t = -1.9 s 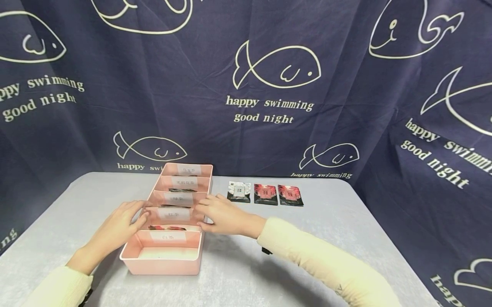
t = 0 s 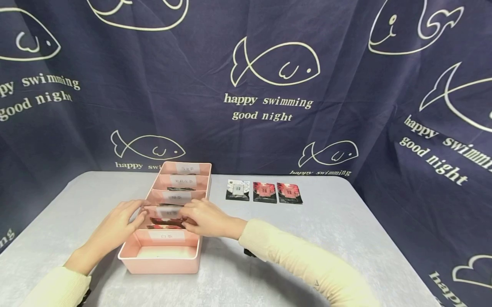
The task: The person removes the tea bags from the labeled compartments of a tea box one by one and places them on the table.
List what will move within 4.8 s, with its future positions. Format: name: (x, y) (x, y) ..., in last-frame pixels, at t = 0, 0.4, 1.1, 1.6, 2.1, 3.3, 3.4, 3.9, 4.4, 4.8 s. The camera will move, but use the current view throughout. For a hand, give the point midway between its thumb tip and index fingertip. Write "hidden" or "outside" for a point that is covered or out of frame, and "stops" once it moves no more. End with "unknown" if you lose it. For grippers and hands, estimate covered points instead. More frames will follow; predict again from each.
red tea bag packet: (166, 222) (167, 221) (168, 220) (178, 216) (185, 202) (260, 190) (264, 191) (290, 191) (307, 191) (316, 192)
right hand: (185, 224) (184, 223) (186, 216) (192, 207) (202, 194) (274, 183) (280, 183) (306, 183) (325, 184) (334, 184)

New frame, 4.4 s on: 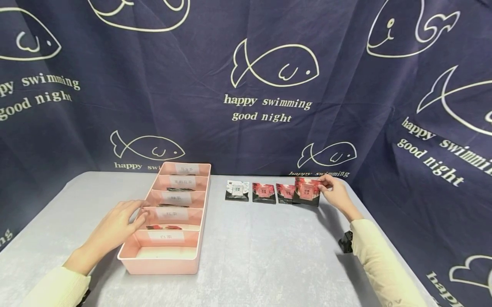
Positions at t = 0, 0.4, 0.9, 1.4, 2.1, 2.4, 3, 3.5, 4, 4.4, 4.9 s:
red tea bag packet: (307, 191) (316, 192) (317, 193) (317, 193) (312, 195) stops
right hand: (324, 185) (333, 185) (334, 186) (333, 185) (327, 187) (327, 186) (311, 183) (288, 188) (264, 195) (247, 202) (227, 209)

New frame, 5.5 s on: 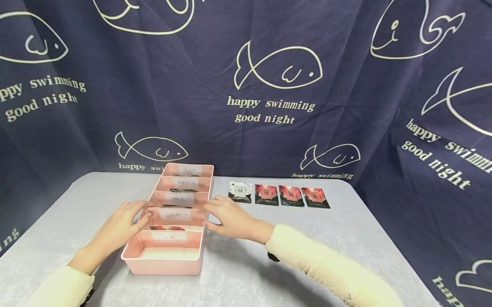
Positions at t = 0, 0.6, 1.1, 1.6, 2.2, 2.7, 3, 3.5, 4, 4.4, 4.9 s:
red tea bag packet: (168, 229) (168, 229) (168, 229) (168, 229) (167, 226) (171, 223) (177, 219) (183, 207) (203, 199) (227, 197) (234, 211)
right hand: (207, 219) (191, 226) (186, 233) (185, 233) (186, 228) (188, 219) (192, 212) (200, 198) (220, 190) (243, 189) (249, 203)

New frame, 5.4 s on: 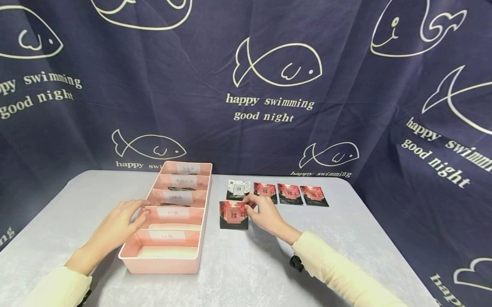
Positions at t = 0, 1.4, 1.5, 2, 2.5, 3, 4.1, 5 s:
right hand: (248, 206) (250, 206) (251, 206) (246, 201) (229, 200) (211, 202) (193, 205) (192, 205)

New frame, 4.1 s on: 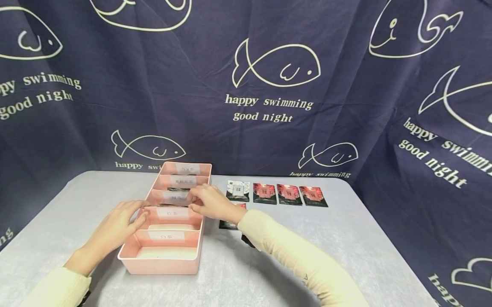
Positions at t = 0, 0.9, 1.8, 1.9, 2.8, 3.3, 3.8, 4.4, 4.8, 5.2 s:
green tea bag packet: (174, 205) (173, 204) (175, 199) (176, 199) (177, 199) (180, 196) (187, 188) (216, 188) (237, 195) (251, 204)
right hand: (193, 205) (192, 205) (192, 196) (192, 196) (193, 195) (197, 188) (204, 178) (233, 178) (255, 186) (269, 195)

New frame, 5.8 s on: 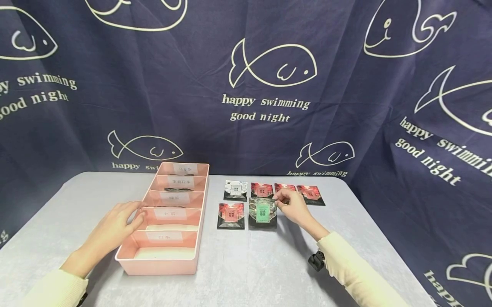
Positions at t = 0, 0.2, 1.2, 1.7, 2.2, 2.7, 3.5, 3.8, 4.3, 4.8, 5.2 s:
right hand: (280, 203) (280, 205) (280, 205) (270, 198) (242, 202) (219, 202) (192, 205) (188, 208) (184, 209) (184, 208) (186, 205)

